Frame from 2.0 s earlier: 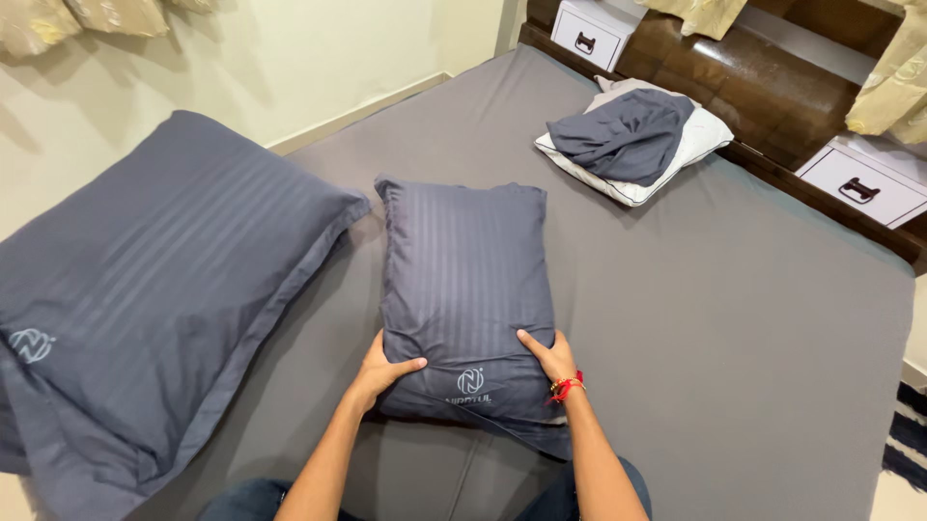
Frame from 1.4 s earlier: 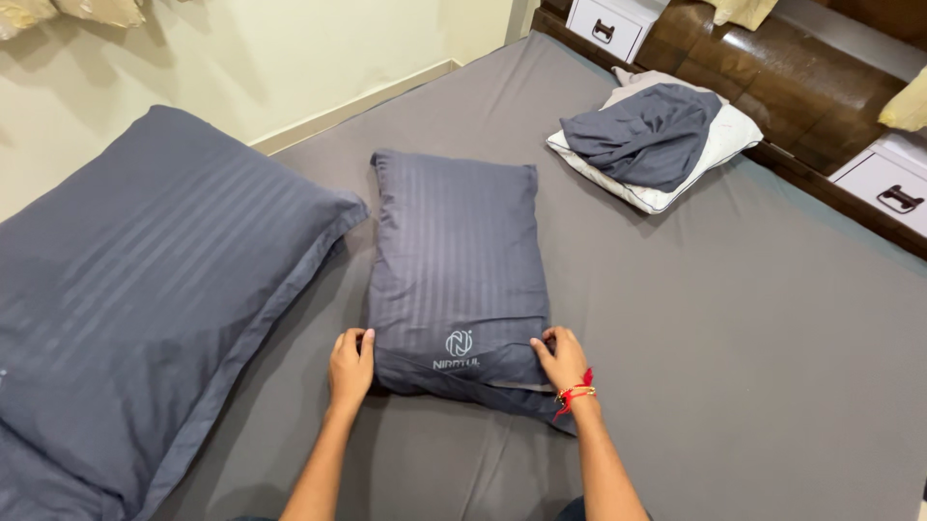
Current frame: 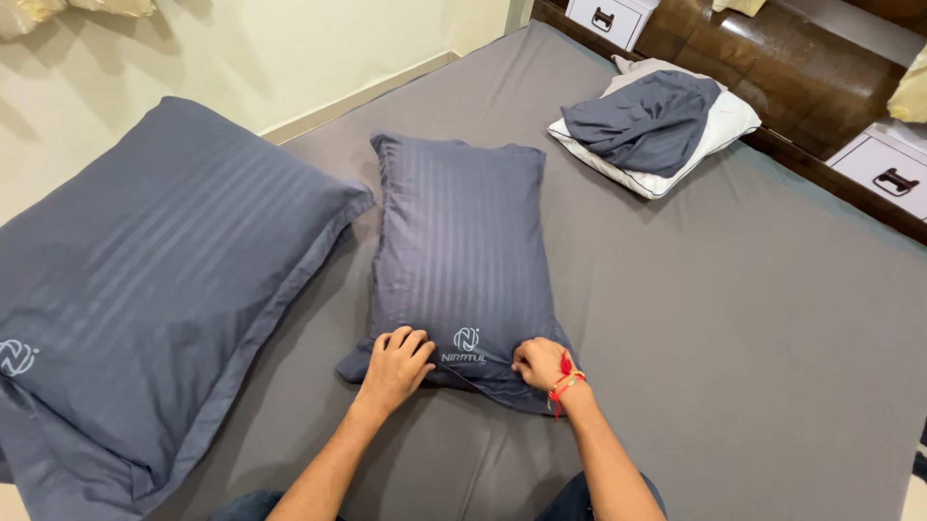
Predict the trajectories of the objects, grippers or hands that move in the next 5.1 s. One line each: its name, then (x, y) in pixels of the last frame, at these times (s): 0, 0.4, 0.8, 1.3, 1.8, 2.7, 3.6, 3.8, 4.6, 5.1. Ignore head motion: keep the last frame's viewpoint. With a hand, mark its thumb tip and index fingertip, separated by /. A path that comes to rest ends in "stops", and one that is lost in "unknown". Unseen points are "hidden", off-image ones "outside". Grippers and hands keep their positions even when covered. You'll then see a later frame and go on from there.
pillow in dark grey striped case: (461, 265) (461, 268) (462, 267) (465, 266) (479, 247) (473, 257) (483, 259) (472, 262) (477, 261) (465, 259)
left hand: (431, 367)/(431, 347) (429, 362)/(425, 358) (432, 370)/(424, 359) (439, 362)/(448, 323) (480, 282)/(515, 257) (514, 356)/(565, 304) (426, 342)/(447, 277) (413, 339)/(442, 271) (384, 382)/(415, 355) (370, 357)/(366, 347)
right hand: (519, 366)/(521, 367) (505, 372)/(517, 371) (511, 391)/(512, 387) (492, 383)/(499, 377) (482, 414)/(484, 410) (553, 381)/(549, 370) (441, 424)/(448, 371) (424, 395)/(429, 377) (448, 420)/(401, 402) (548, 418)/(546, 410)

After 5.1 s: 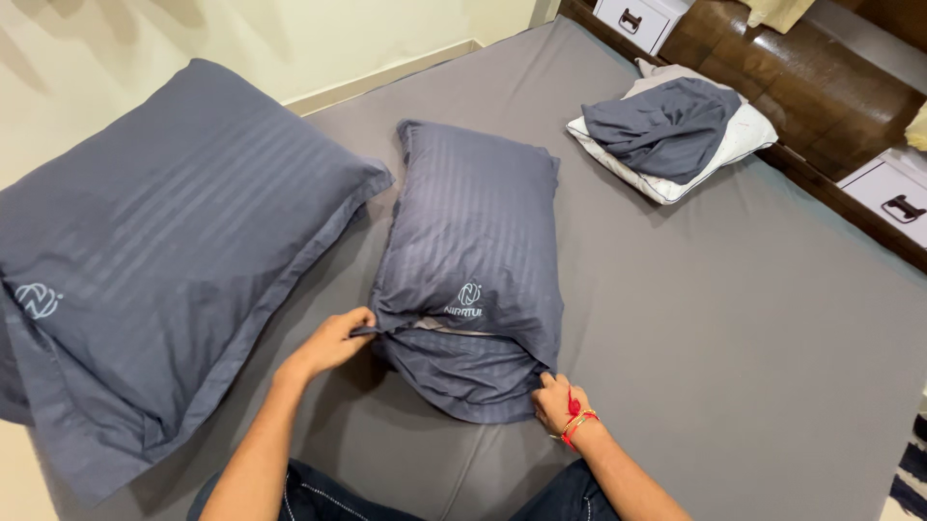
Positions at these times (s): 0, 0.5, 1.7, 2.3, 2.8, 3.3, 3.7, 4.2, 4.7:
pillow in dark grey striped case: (472, 249) (472, 236) (465, 252) (469, 252) (468, 250) (474, 247) (334, 158) (115, 163) (138, 169)
left hand: (372, 335)/(369, 325) (348, 249)/(349, 249) (336, 300)/(342, 302) (392, 301)/(370, 274) (449, 311)/(399, 245) (447, 288)/(399, 228) (263, 195)/(208, 79) (119, 173)/(37, 126) (194, 234)/(129, 179)
right hand: (539, 411)/(537, 403) (583, 291)/(595, 286) (578, 305)/(570, 302) (569, 298)/(592, 287) (481, 314)/(522, 262) (500, 294)/(558, 264) (364, 248)/(449, 226) (157, 251)/(199, 214) (205, 180)/(217, 117)

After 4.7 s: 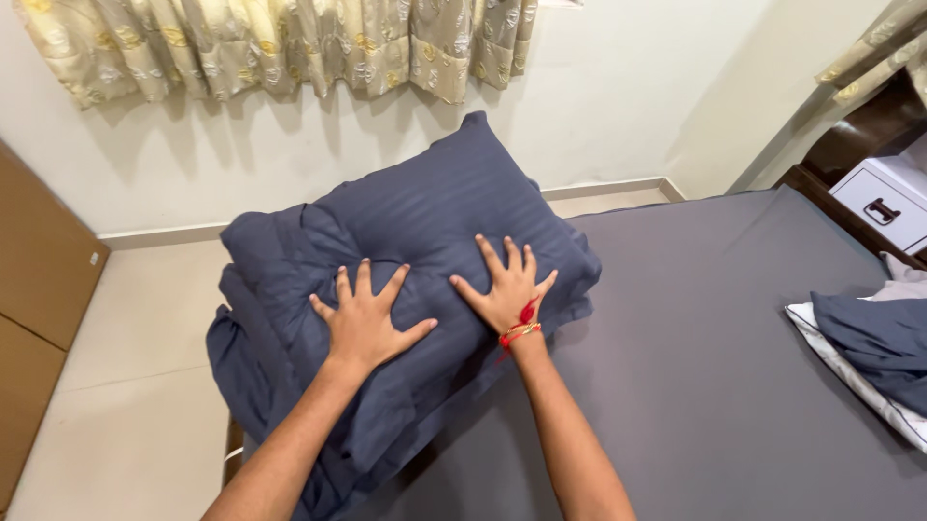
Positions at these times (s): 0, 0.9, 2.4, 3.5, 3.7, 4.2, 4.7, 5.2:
pillow in dark grey striped case: (413, 260) (446, 307) stops
white dotted pillow: (876, 384) (876, 384) (907, 458) outside outside outside (723, 517) outside
dark grey pillowcase: (884, 344) (884, 344) (836, 413) (734, 455) (709, 478) (748, 511) outside outside
pale pink pillowcase: (907, 281) (907, 281) outside outside outside stops
left hand: (432, 326)/(404, 267) (555, 352)/(539, 286) (720, 467)/(705, 374) (671, 520)/(663, 461) outside/(665, 502) outside (642, 486)/(639, 416) (596, 492)/(588, 464)
right hand: (453, 281)/(481, 235) (565, 363)/(600, 326) (811, 482)/(824, 489) outside/(789, 520) outside outside outside outside

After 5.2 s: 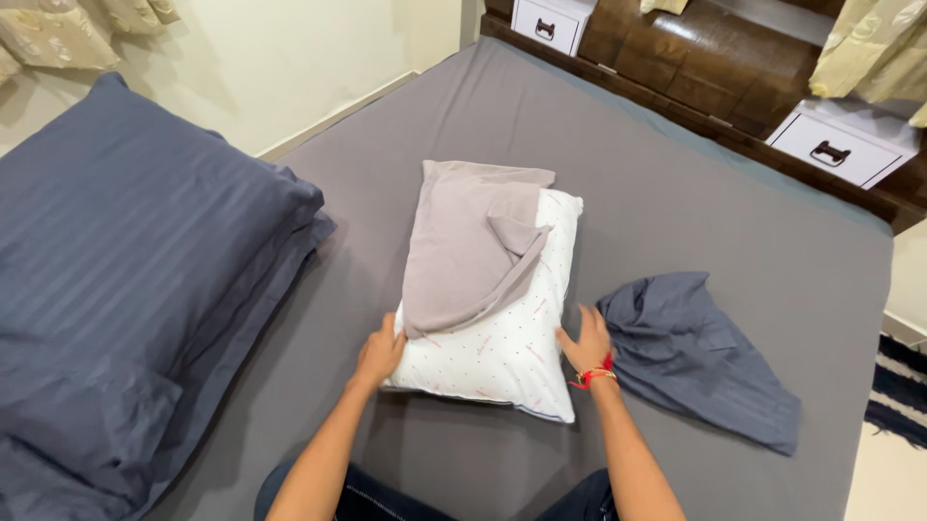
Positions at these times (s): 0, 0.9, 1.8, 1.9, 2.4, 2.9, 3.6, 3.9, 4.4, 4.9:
white dotted pillow: (490, 307) (473, 344) stops
pale pink pillowcase: (471, 246) (465, 282) (449, 274) (442, 275) (434, 269) (426, 270) (426, 268) (426, 276) (435, 243) (461, 120)
left hand: (404, 332)/(393, 317) (417, 366)/(409, 362) (403, 362)/(393, 354) (401, 358)/(397, 350) (412, 364)/(403, 357) (412, 355)/(409, 354) (389, 352)/(386, 353) (431, 374)/(417, 340) (335, 289)/(331, 277) (362, 115)/(357, 79)
right hand: (557, 330)/(583, 303) (501, 344)/(504, 331) (503, 345)/(493, 318) (478, 357)/(469, 326) (446, 349)/(436, 341) (425, 359)/(422, 346) (451, 354)/(442, 346) (485, 345)/(471, 327) (539, 278)/(534, 258) (578, 119)/(574, 93)

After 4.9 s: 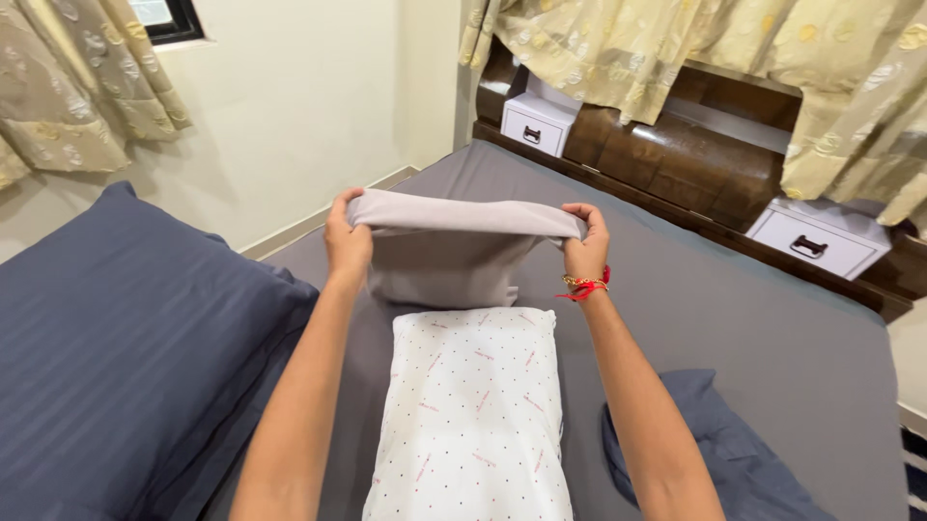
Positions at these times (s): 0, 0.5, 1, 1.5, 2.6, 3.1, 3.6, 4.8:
white dotted pillow: (471, 427) (471, 427) (471, 427) (471, 427) outside outside outside outside
pale pink pillowcase: (456, 246) (468, 322) (456, 399) (460, 380) (429, 377) (421, 378) (430, 384) (441, 375)
left hand: (359, 233)/(357, 200) (399, 392)/(379, 374) outside/(350, 502) (341, 415)/(341, 395) (378, 443)/(366, 439) (363, 478)/(371, 461) (370, 483)/(370, 471) (498, 454)/(493, 435)
right hand: (568, 238)/(563, 215) (545, 394)/(546, 381) (559, 501)/(555, 492) (571, 389)/(576, 373) (396, 499)/(437, 467) (389, 472)/(413, 441) (523, 435)/(514, 423) (532, 441)/(534, 421)

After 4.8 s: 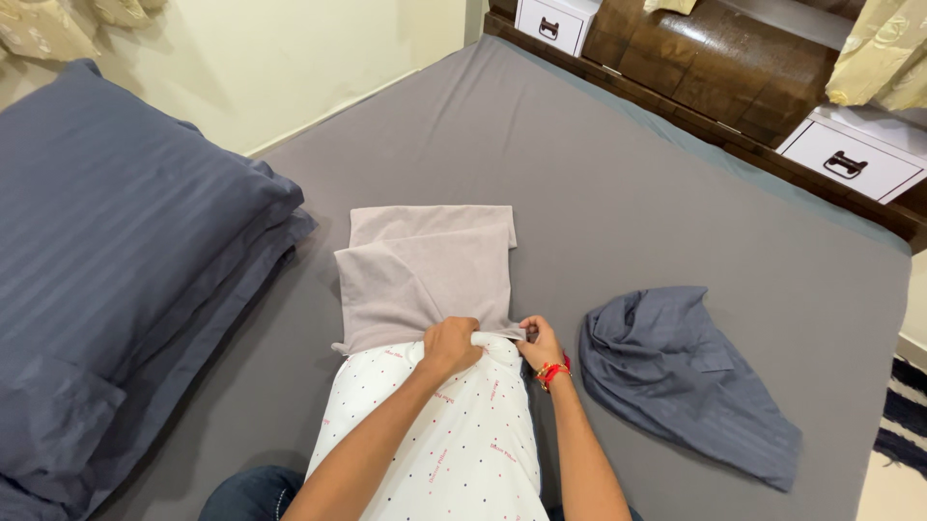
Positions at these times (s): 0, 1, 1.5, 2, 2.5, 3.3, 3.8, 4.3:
pale pink pillowcase: (429, 275) (434, 281) (432, 283) (429, 287) (438, 288) (414, 289) (436, 294) (441, 294)
left hand: (478, 348)/(476, 331) (472, 364)/(463, 336) (454, 349)/(458, 347) (379, 353)/(377, 340) (359, 361)/(359, 352) (363, 374)/(363, 370) (366, 385)/(355, 377) (377, 388)/(373, 374)
right hand: (516, 341)/(520, 324) (520, 362)/(537, 354) (522, 360)/(525, 341) (503, 371)/(505, 346) (300, 461)/(328, 420) (410, 374)/(409, 355) (530, 378)/(538, 359) (527, 378)/(529, 362)

